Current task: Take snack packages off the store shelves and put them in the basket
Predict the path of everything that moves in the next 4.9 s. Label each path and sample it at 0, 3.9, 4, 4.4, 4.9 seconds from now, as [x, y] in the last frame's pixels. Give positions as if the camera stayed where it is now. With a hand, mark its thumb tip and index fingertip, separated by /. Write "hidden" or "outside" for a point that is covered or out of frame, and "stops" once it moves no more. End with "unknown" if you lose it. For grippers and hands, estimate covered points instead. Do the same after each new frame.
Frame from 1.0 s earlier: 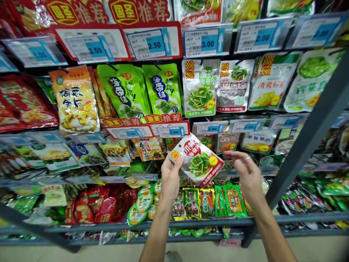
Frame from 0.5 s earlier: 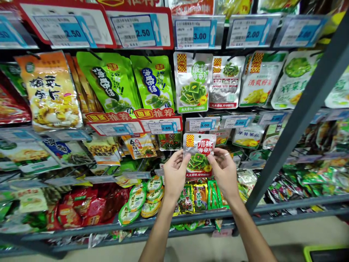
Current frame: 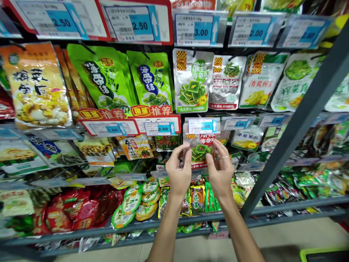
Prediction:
left hand: [190, 154]/[189, 146] [191, 159]/[190, 154] [192, 158]/[193, 154] [196, 149]/[199, 142] [193, 148]/[192, 133]
right hand: [208, 156]/[212, 142] [207, 157]/[205, 146] [209, 157]/[206, 146] [211, 150]/[213, 134] [206, 152]/[209, 138]

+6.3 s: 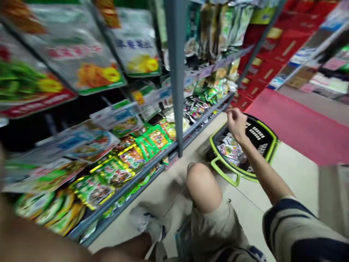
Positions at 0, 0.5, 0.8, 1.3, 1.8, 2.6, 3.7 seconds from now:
silver and red kelp snack packet: hidden hidden [235, 140] [117, 136] outside hidden outside
right hand: [230, 116]/[227, 116] [223, 146]/[227, 148] [241, 137]/[241, 140] [174, 157]/[148, 160] [3, 121]/outside unknown

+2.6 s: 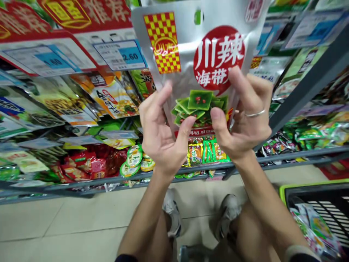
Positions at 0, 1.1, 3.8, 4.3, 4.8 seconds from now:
silver and red kelp snack packet: [199, 73] [191, 88] [187, 82] stops
silver and red kelp snack packet: hidden hidden hidden outside [226, 127]
left hand: [193, 121]/[171, 90] [191, 101]/[179, 69] unknown
right hand: [216, 111]/[227, 74] [202, 96]/[201, 69] unknown

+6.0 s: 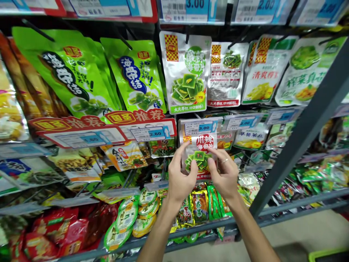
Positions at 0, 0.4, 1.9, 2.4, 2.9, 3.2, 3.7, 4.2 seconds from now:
silver and red kelp snack packet: [198, 151] [198, 153] hidden hidden [197, 137] stops
white and brown packet with blue bowl picture: hidden hidden hidden outside outside [284, 209] [191, 173] [242, 189]
right hand: [210, 159]/[207, 147] [211, 155]/[209, 140] unknown

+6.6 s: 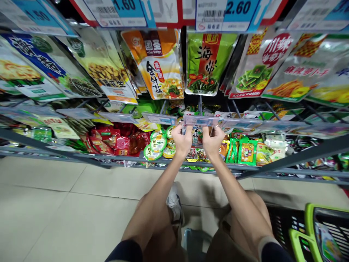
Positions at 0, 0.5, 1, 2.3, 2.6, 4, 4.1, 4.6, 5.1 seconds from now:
white and brown packet with blue bowl picture: [197, 134] [197, 134] [199, 132] [198, 122] [195, 118] stops
white and brown packet with blue bowl picture: hidden hidden hidden hidden hidden outside outside [215, 157] [201, 149]
left hand: [191, 123]/[191, 131] [191, 121]/[192, 126] [192, 123]/[193, 126] [187, 127]/[188, 127] [189, 135]/[192, 133] [237, 143]/[237, 149] [252, 153]/[247, 159] [216, 150]/[208, 144] [198, 137]/[195, 138]
right hand: [205, 125]/[206, 133] [204, 123]/[206, 130] [207, 123]/[205, 124] [213, 130]/[208, 132] [204, 139]/[198, 140] outside outside [226, 148]/[225, 146] [213, 143]/[212, 144]

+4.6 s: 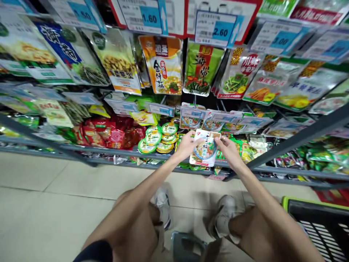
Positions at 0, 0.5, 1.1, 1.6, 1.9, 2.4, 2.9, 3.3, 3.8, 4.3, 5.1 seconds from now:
white and brown packet with blue bowl picture: [204, 148] [193, 141] [200, 142] stops
left hand: [206, 139]/[200, 137] [191, 129]/[188, 131] [199, 130]/[194, 132] stops
right hand: [214, 139]/[214, 139] [204, 135]/[203, 138] [209, 133]/[208, 137] stops

